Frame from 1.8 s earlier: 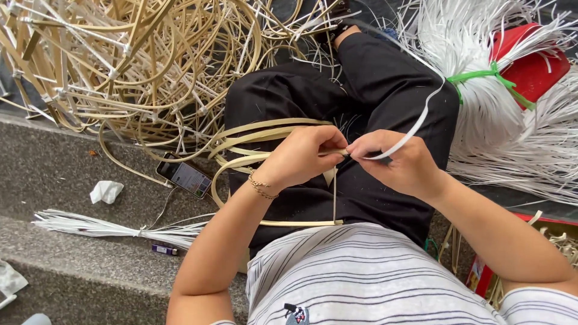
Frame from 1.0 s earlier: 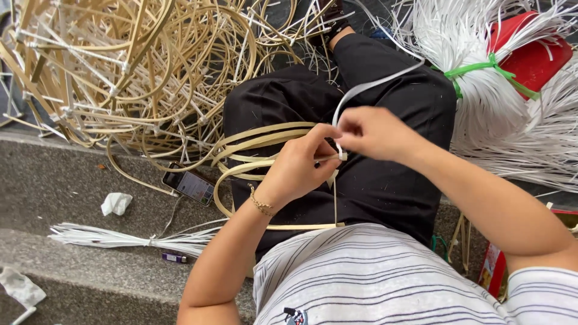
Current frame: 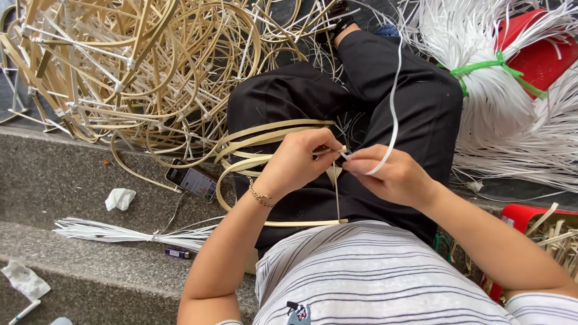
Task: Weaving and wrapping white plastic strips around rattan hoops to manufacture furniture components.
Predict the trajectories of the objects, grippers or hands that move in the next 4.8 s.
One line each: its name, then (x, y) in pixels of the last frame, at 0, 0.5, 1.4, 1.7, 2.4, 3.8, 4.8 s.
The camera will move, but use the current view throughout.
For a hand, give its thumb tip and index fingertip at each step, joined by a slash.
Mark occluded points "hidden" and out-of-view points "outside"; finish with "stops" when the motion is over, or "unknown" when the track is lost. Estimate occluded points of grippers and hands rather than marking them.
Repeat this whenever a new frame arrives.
long white plastic strip: (394, 113) (397, 113) (422, 110) (415, 117) (418, 101) (348, 88) (327, 81)
left hand: (337, 154)/(336, 148) (334, 155)/(334, 147) (334, 155)/(335, 147) (337, 156)/(340, 143) (340, 159)/(338, 151) (351, 158)/(347, 152) (343, 158)/(340, 149)
right hand: (353, 173)/(346, 166) (353, 176)/(345, 164) (357, 160)/(354, 153) (350, 163)/(353, 157) (346, 139)/(345, 137) (356, 138)/(358, 142) (333, 135)/(341, 139)

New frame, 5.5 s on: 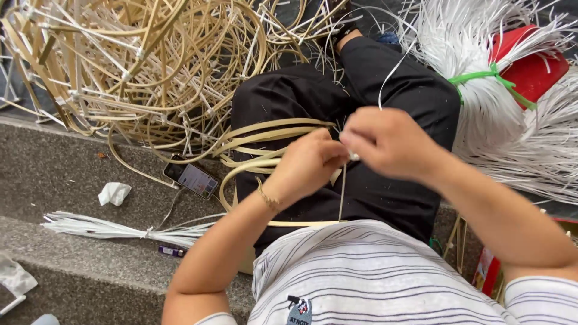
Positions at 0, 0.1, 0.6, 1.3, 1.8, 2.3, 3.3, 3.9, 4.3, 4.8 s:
U-shaped rattan hoop with crossbar: (257, 163) (259, 171) (256, 174) (252, 168) (245, 176) (249, 166) (251, 166) (247, 158) (255, 164) (291, 142)
long white plastic strip: (386, 83) (394, 85) (389, 88) (339, 103) (342, 108) (350, 115) (368, 78) (381, 115) (398, 130) (430, 99)
left hand: (342, 161)/(345, 155) (346, 167)/(348, 159) (342, 167)/(343, 165) (335, 159)/(336, 154) (329, 169)/(331, 161) (327, 158)/(329, 154) (333, 162)/(320, 154) (320, 153)/(321, 145) (319, 162)/(324, 158) (289, 129)/(286, 130)
right hand: (346, 146)/(351, 147) (345, 134)/(349, 137) (347, 146)/(354, 146) (338, 181)/(349, 183) (331, 172)/(332, 180) (337, 176)/(332, 173) (337, 142)/(345, 158) (330, 203)/(326, 190) (323, 146)/(319, 165) (535, 95)/(519, 95)

